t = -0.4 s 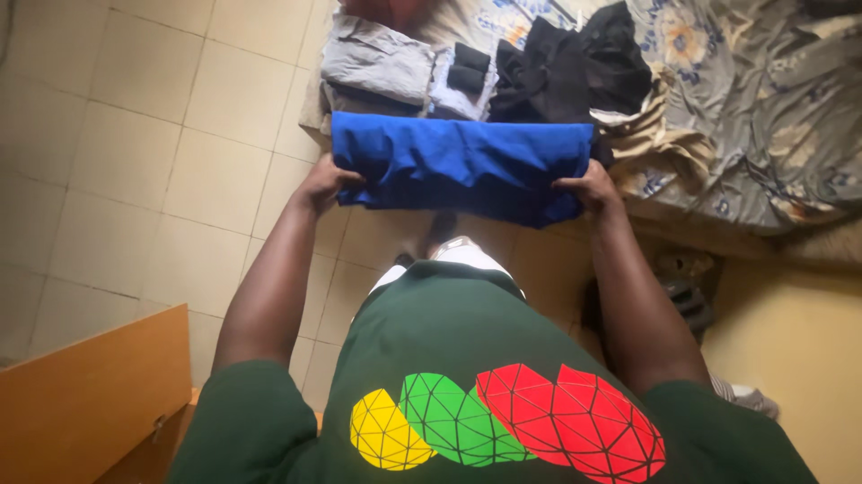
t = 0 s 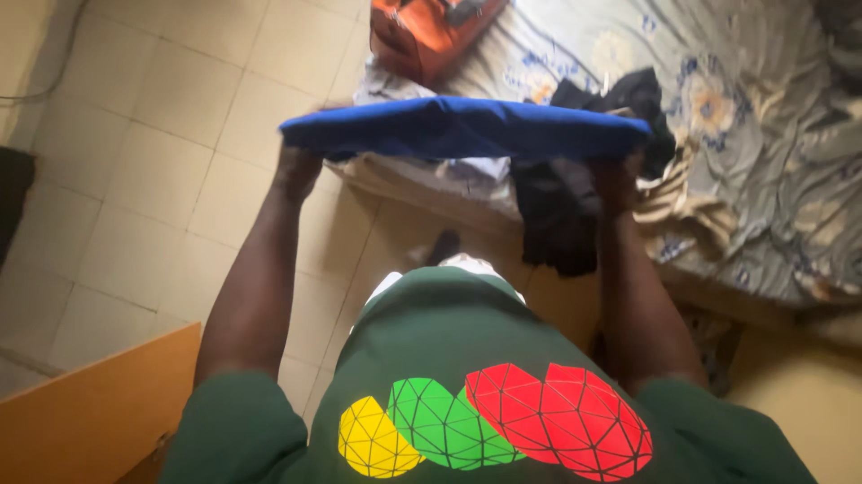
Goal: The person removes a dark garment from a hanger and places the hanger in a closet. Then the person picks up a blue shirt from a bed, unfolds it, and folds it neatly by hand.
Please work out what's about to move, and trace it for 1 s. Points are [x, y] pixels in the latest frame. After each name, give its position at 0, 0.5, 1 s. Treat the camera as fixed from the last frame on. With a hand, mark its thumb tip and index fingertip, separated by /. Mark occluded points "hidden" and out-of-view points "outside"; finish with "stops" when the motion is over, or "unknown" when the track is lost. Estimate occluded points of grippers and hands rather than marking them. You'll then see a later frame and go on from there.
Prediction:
blue shirt: [465, 129] outside outside
left hand: [340, 126]/[339, 114] outside outside
right hand: [606, 141]/[609, 121] [694, 8]/outside [640, 16]/outside

